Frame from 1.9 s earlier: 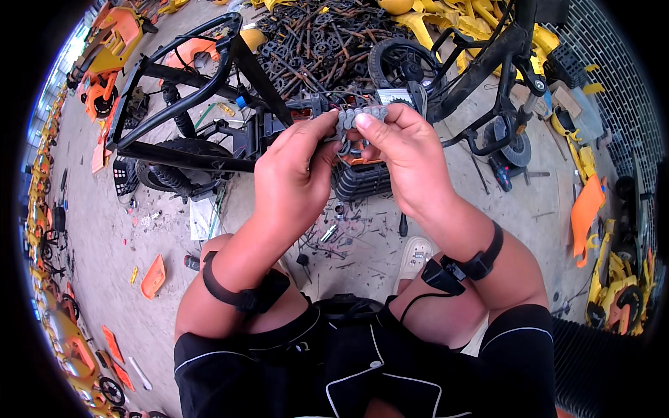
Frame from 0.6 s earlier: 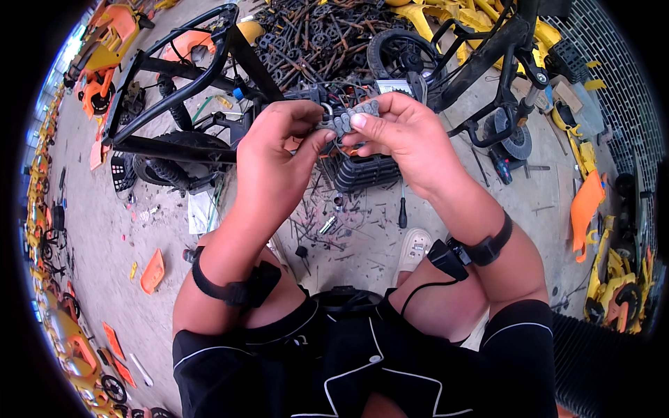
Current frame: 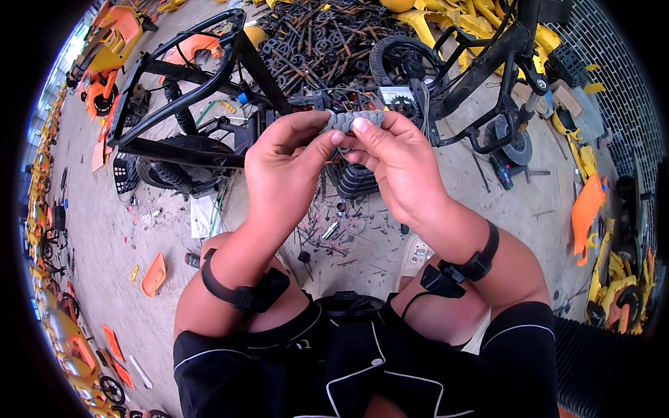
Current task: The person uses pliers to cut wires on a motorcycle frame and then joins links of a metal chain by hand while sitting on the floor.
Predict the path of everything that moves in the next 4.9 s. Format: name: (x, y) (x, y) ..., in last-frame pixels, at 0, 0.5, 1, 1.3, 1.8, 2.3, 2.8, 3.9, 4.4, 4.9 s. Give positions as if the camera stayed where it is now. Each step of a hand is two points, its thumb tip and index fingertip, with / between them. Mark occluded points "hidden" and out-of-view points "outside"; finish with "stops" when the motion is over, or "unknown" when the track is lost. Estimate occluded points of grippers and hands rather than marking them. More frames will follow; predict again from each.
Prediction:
silver metal roller chain: (351, 120) (361, 110) (362, 114) (353, 127) (353, 116) (362, 109) (359, 110) (358, 122) (351, 123) (348, 115)
left hand: (336, 139)/(326, 116) (343, 135)/(334, 108) (336, 137)/(332, 120) (330, 145)/(326, 123) (331, 129)/(311, 102) (345, 135)/(323, 97) (341, 127)/(328, 100) (330, 145)/(331, 121) (330, 139)/(319, 121) (317, 116)/(311, 105)
right hand: (364, 120)/(359, 122) (378, 110)/(373, 116) (373, 114)/(371, 111) (362, 127)/(363, 123) (369, 115)/(364, 117) (380, 111)/(372, 115) (377, 110)/(368, 114) (372, 115)/(371, 120) (361, 120)/(360, 119) (355, 118)/(353, 118)

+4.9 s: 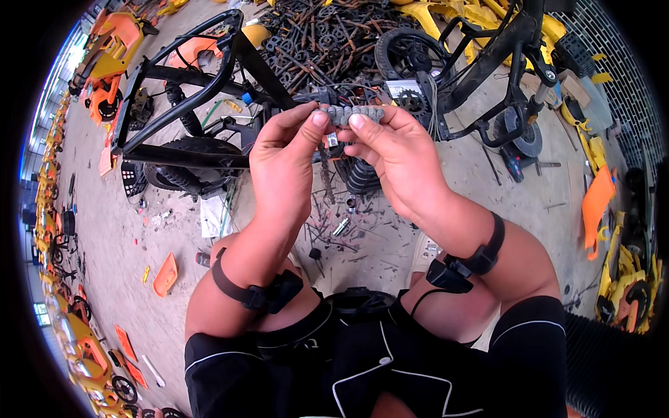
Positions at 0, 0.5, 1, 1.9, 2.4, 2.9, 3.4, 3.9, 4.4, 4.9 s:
silver metal roller chain: (352, 113) (356, 105) (362, 106) (359, 124) (351, 138) (351, 141) (350, 135) (361, 139) (352, 128) (293, 104)
left hand: (320, 116)/(314, 104) (335, 124)/(324, 97) (327, 125)/(326, 103) (335, 148)/(342, 118) (342, 172)/(355, 100) (350, 174)/(350, 105) (355, 170)/(344, 100) (364, 173)/(358, 101) (358, 161)/(338, 92) (325, 124)/(262, 77)
right hand: (359, 116)/(357, 116) (377, 108)/(374, 110) (375, 108)/(374, 108) (371, 119)/(367, 115) (360, 132)/(351, 113) (355, 136)/(348, 116) (353, 129)/(348, 103) (366, 115)/(358, 114) (371, 105)/(355, 106) (320, 163)/(311, 155)

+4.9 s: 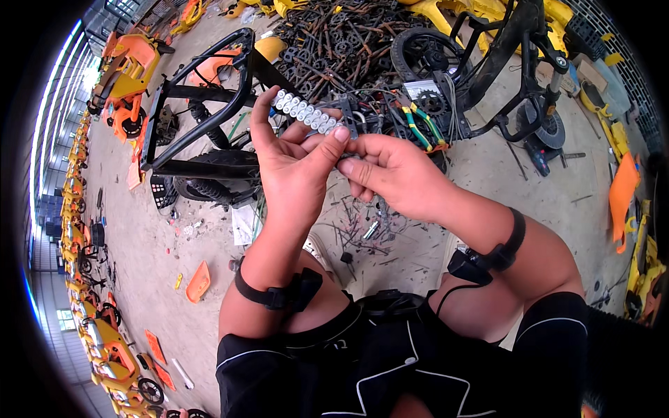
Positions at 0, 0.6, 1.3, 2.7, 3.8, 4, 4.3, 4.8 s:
left hand: (341, 132)/(278, 92) (341, 132)/(284, 97) (335, 129)/(283, 98) (340, 129)/(278, 100) (331, 123)/(272, 96) (339, 126)/(274, 96) (347, 132)/(281, 93) (342, 134)/(287, 98)
right hand: (340, 169)/(332, 162) (350, 158)/(348, 164) (369, 149)/(365, 150) (361, 159)/(365, 138) (356, 147)/(355, 141) (354, 152)/(351, 147) (363, 157)/(365, 143) (371, 152)/(378, 138)

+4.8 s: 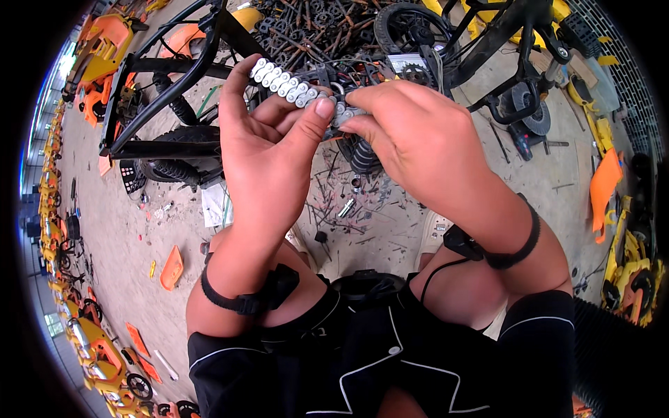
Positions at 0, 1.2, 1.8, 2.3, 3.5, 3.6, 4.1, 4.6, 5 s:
silver metal roller chain: (294, 91) (272, 81) (290, 88) (293, 86) (289, 86) (291, 87) (294, 86) (310, 79) (304, 85)
left hand: (326, 102)/(260, 61) (310, 96)/(235, 59) (328, 107)/(256, 61) (333, 108)/(252, 57) (333, 105)/(237, 56) (334, 110)/(236, 55) (343, 115)/(239, 54) (353, 116)/(251, 53) (352, 121)/(251, 63)
right hand: (359, 125)/(369, 109) (346, 126)/(342, 121) (340, 121)/(337, 136) (361, 144)/(358, 128) (376, 104)/(374, 97) (375, 104)/(373, 98) (380, 106)/(375, 99) (377, 119)/(366, 127) (373, 120)/(370, 133)

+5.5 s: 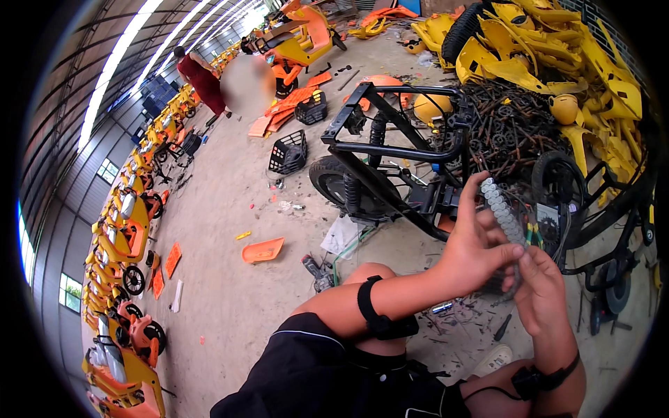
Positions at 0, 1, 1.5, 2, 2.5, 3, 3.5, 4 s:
silver metal roller chain: (503, 213) (496, 212) (497, 213) (488, 205) (489, 210) (489, 210) (495, 217) (495, 216)
left hand: (518, 248)/(480, 175) (513, 241)/(471, 171) (512, 246)/(474, 175) (507, 234)/(463, 166) (509, 240)/(467, 172) (511, 242)/(468, 168) (512, 242)/(472, 175) (509, 245)/(471, 174)
right hand: (524, 254)/(516, 253) (529, 252)/(525, 242) (525, 251)/(520, 241) (522, 252)/(517, 245) (511, 255)/(509, 252) (518, 260)/(519, 248) (522, 256)/(524, 244) (516, 251)/(521, 243)

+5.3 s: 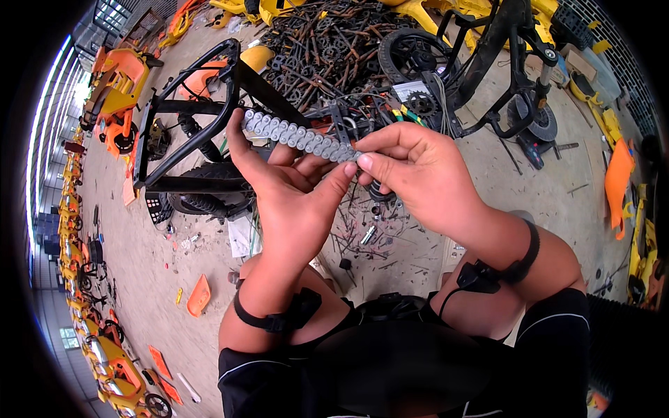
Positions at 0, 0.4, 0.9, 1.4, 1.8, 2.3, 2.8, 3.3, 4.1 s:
silver metal roller chain: (299, 137) (303, 133) (315, 135) (391, 170) (398, 173) (396, 178) (396, 179) (365, 156) (297, 138)
left hand: (347, 166)/(243, 113) (351, 162)/(248, 108) (358, 167)/(260, 110) (400, 200)/(360, 122) (404, 200)/(368, 123) (401, 208)/(365, 126) (405, 207)/(362, 124) (395, 197)/(325, 110) (347, 161)/(249, 118)
right hand: (366, 159)/(359, 150) (368, 157)/(362, 148) (374, 162)/(367, 145) (383, 147)/(372, 134) (390, 142)/(377, 131) (389, 151)/(377, 141) (388, 150)/(375, 143) (382, 127)/(366, 123) (364, 159)/(362, 166)

